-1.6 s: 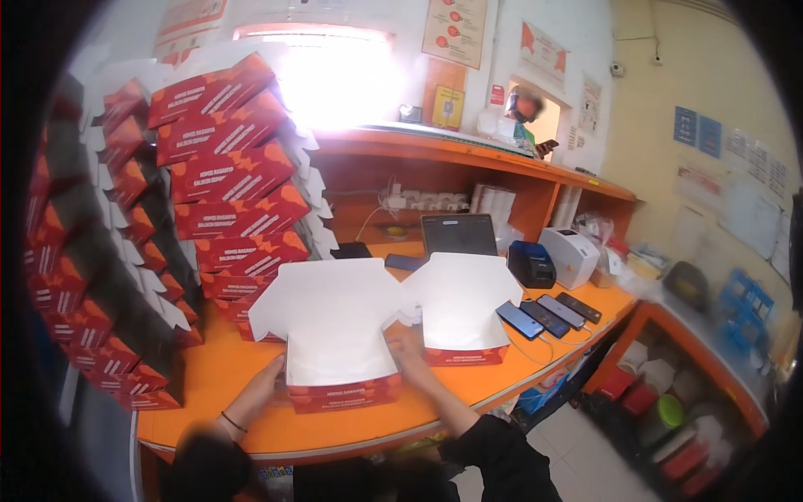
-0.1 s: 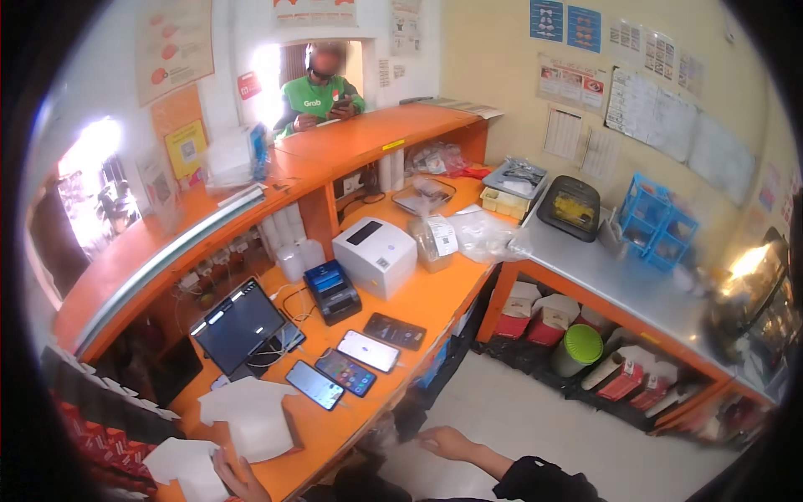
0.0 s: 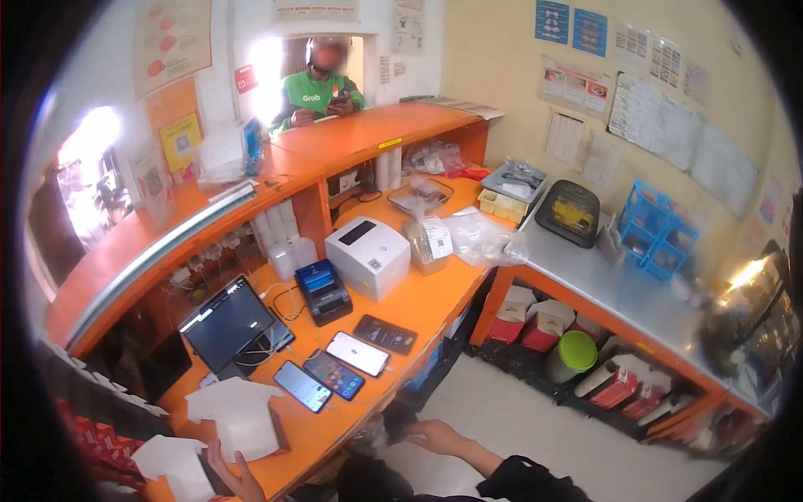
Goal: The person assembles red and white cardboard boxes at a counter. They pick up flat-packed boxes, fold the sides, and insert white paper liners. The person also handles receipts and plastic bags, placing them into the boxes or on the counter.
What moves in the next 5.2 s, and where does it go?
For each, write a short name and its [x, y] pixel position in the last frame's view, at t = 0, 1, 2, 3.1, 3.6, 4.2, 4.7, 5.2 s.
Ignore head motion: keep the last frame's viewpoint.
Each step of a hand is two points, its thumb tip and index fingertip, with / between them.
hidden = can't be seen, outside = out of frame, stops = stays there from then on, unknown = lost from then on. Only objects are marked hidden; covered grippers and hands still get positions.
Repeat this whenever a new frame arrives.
plastic bag of food with receipt: [428, 242] [419, 231] [429, 237] [397, 112] [342, 109] [336, 113] [338, 98] hidden
left hand: [236, 456]/[219, 445] [423, 241]/[406, 231] [410, 218]/[403, 219] [413, 275]/[412, 275] [419, 292]/[416, 294] [421, 310]/[420, 311] [387, 443]/[383, 442] outside
right hand: [407, 439]/[404, 432] [422, 222]/[408, 214] [408, 229]/[405, 226] [401, 39]/[396, 39] [342, 55]/[340, 55] [352, 53]/[352, 50] [249, 278]/[242, 263] [228, 299]/[239, 280]

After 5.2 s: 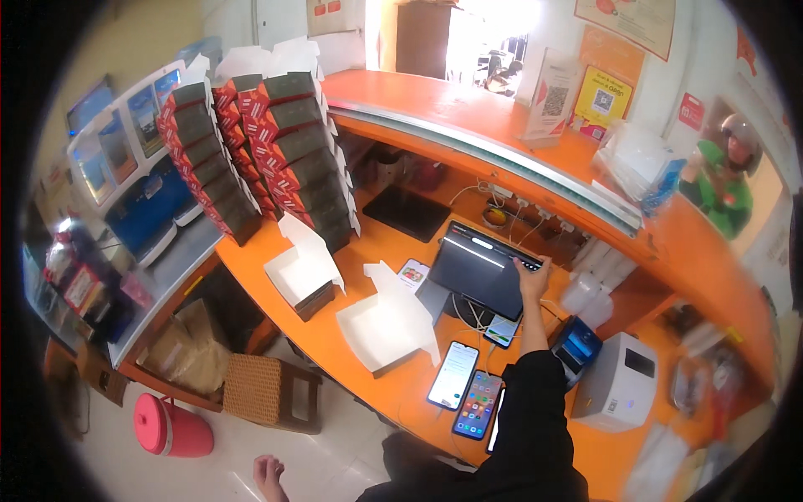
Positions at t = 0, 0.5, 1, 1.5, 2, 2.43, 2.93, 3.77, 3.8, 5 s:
red and white cardboard box: [384, 329] [390, 327] [391, 345] [381, 354] [386, 349] [387, 351] [366, 342] [336, 305] [339, 303] [401, 346]
left hand: [273, 461]/[272, 457] [363, 317]/[357, 299] [365, 326]/[368, 320] [365, 324]/[374, 310] [364, 325]/[377, 314] [347, 356]/[366, 316] [342, 291]/[358, 293] [273, 274]/[280, 266] [268, 264]/[273, 255] [236, 335]/[227, 329]
right hand: [518, 259]/[541, 260] [452, 378]/[453, 378] [413, 370]/[423, 373] [426, 380]/[423, 370] [393, 386]/[415, 384] [376, 394]/[409, 383] [389, 378]/[422, 371] [336, 340]/[360, 339] [336, 338]/[362, 334] [371, 384]/[373, 382]

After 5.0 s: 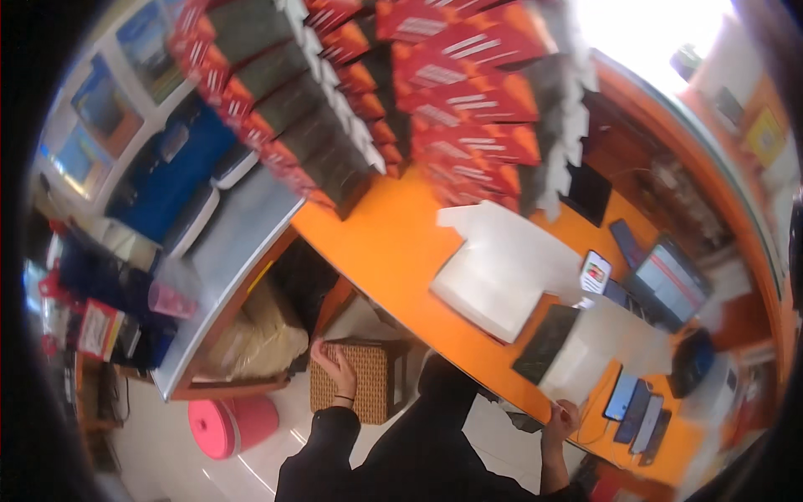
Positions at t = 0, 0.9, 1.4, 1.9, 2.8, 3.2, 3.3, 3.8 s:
red and white cardboard box: [499, 276] [499, 276] [499, 276] [450, 316] [431, 332] stops
red and white cardboard box: [577, 354] [592, 359] [612, 386] [516, 275] [499, 280] [492, 287] stops
left hand: [341, 345]/[324, 336] [403, 360]/[393, 343] [380, 348]/[393, 347] [441, 291]/[448, 274] [436, 284]/[445, 256] [429, 284]/[431, 275] [429, 285]/[429, 276] [431, 285]/[425, 279]
right hand: [550, 402]/[555, 401] [550, 401]/[549, 404] [553, 402]/[553, 403] [521, 341]/[531, 345] [512, 345]/[530, 325] [504, 351]/[513, 340] [505, 352]/[514, 340] [507, 353]/[519, 346]

